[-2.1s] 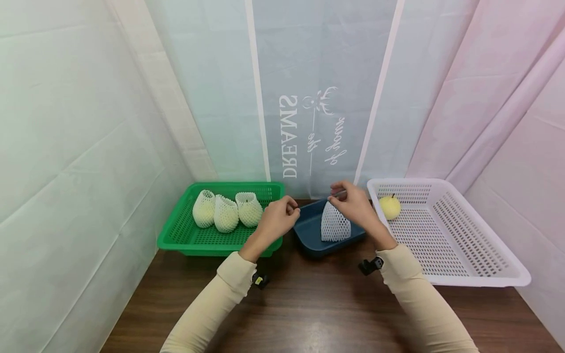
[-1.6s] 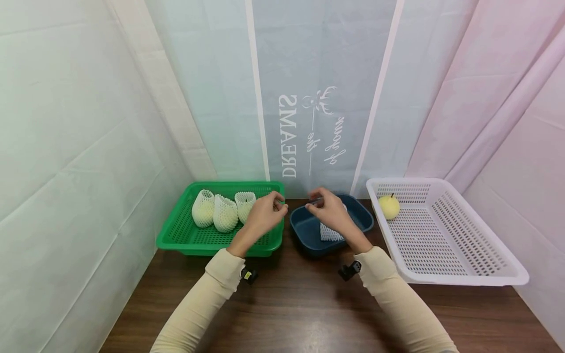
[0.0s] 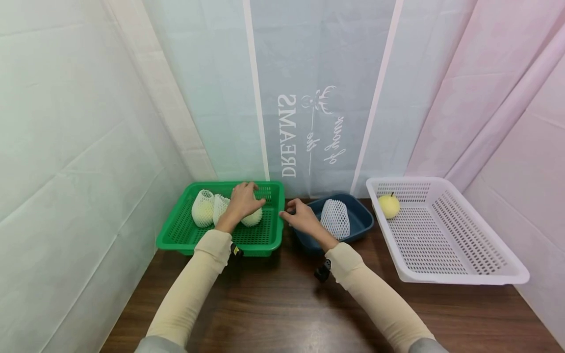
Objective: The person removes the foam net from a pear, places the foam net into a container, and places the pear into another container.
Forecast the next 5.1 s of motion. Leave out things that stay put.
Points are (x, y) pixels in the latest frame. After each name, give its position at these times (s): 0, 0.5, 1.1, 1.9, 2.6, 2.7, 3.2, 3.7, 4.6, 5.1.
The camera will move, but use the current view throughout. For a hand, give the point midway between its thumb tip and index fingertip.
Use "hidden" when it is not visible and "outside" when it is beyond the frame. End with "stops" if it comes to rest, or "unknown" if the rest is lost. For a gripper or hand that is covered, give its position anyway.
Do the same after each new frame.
yellow pear: (252, 216) (252, 216) (252, 216) (251, 211) (254, 213) (254, 213) (255, 212) (254, 211) (255, 208) (259, 205)
white foam net: (252, 216) (252, 216) (252, 216) (253, 208) (256, 210) (256, 210) (257, 208) (256, 207) (258, 204) (262, 201)
left hand: (265, 195) (262, 194) (261, 198) (259, 206) (264, 207) (264, 207) (264, 205) (264, 205) (264, 202) (267, 198)

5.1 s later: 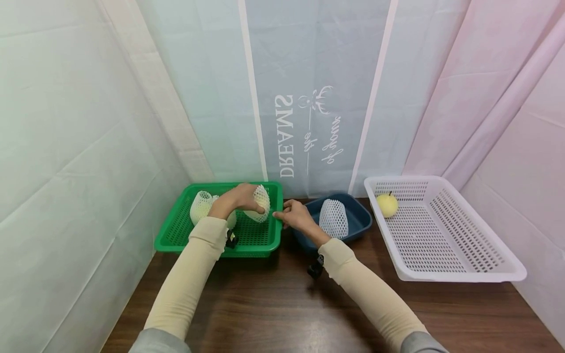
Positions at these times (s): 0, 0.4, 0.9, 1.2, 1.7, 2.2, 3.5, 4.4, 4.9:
yellow pear: (257, 206) (259, 205) (264, 205) (268, 204) (272, 202) (278, 200) (292, 201) (299, 203) (300, 208)
white foam net: (259, 203) (261, 202) (266, 201) (270, 200) (274, 198) (279, 196) (291, 197) (298, 199) (300, 204)
left hand: (265, 199) (268, 199) (273, 199) (277, 197) (280, 196) (283, 195) (291, 200) (300, 206) (301, 211)
right hand: (280, 212) (282, 211) (280, 207) (278, 206) (276, 205) (282, 203) (300, 203) (307, 206) (308, 211)

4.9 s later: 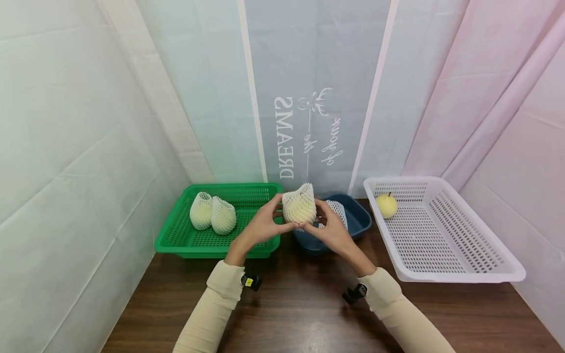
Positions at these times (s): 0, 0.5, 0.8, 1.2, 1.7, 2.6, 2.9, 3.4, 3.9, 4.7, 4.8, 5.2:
yellow pear: (300, 209) (303, 217) (305, 222) (308, 230) (310, 242) (311, 256) (310, 263) (310, 271) stops
white foam net: (299, 205) (302, 213) (305, 218) (307, 226) (310, 238) (311, 252) (310, 259) (310, 268) (309, 268) (309, 272) stops
left hand: (301, 212) (303, 219) (306, 224) (309, 233) (311, 243) (313, 258) (313, 265) (314, 274) stops
right hand: (308, 212) (311, 221) (314, 225) (317, 233) (318, 243) (320, 257) (317, 264) (316, 275) (317, 275) (318, 261) (318, 257) (312, 261)

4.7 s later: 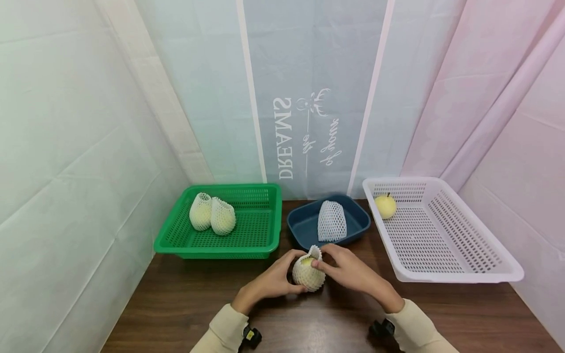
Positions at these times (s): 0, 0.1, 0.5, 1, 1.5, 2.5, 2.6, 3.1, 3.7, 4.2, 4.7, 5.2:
yellow pear: (308, 274) (309, 273) (309, 273) (308, 273) (308, 274) (307, 275) (306, 275) (305, 275) (306, 274) (307, 270) (308, 265) (309, 261)
white foam net: (308, 272) (309, 272) (309, 273) (308, 274) (307, 275) (302, 275) (301, 275) (300, 275) (300, 274) (300, 272) (298, 268) (298, 265)
left hand: (313, 275) (313, 275) (313, 275) (313, 276) (313, 276) (311, 278) (310, 278) (308, 278) (309, 276) (307, 273) (305, 269) (303, 267)
right hand: (317, 261) (317, 257) (311, 260) (314, 267) (316, 272) (311, 277) (311, 279) (310, 278) (310, 276) (310, 271) (310, 268) (310, 264)

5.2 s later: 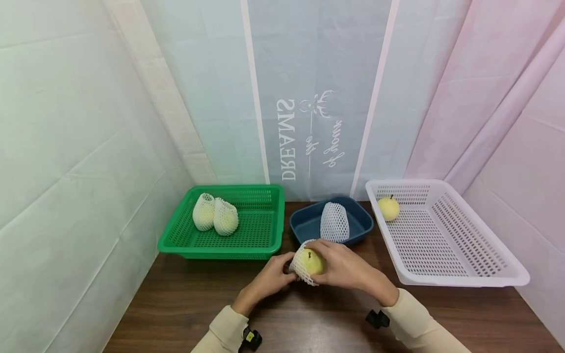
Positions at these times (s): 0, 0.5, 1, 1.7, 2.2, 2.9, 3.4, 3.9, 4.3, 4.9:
yellow pear: (312, 263) (312, 260) (313, 255) (319, 245) (324, 237) (333, 223) (341, 216) (349, 210) (357, 206) (368, 201)
white foam net: (300, 266) (299, 264) (300, 262) (307, 263) (310, 260) (313, 256) (319, 251) (324, 244) (327, 239) (331, 230)
left hand: (305, 268) (303, 268) (304, 266) (308, 264) (309, 264) (311, 262) (318, 258) (323, 253) (326, 248) (330, 238)
right hand: (313, 265) (313, 263) (313, 259) (320, 247) (324, 239) (335, 224) (342, 217) (351, 210) (359, 205) (370, 200)

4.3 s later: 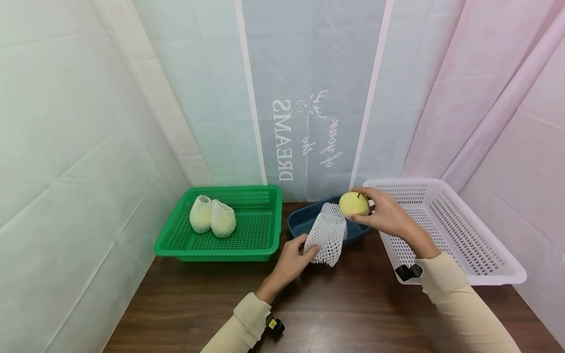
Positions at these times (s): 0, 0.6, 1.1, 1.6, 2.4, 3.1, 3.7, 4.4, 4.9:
yellow pear: (354, 206) (365, 201) (374, 198) (382, 193) (399, 187) (414, 193) (414, 200) (411, 205) (409, 210)
white foam net: (325, 239) (328, 230) (331, 225) (332, 221) (335, 218) stops
left hand: (324, 248) (328, 238) (331, 231) (332, 228) (335, 225) (337, 226) (335, 222) (351, 234) (352, 236)
right hand: (356, 205) (367, 200) (377, 195) (386, 192) (404, 184) (422, 190) (423, 197) (420, 203) (418, 208)

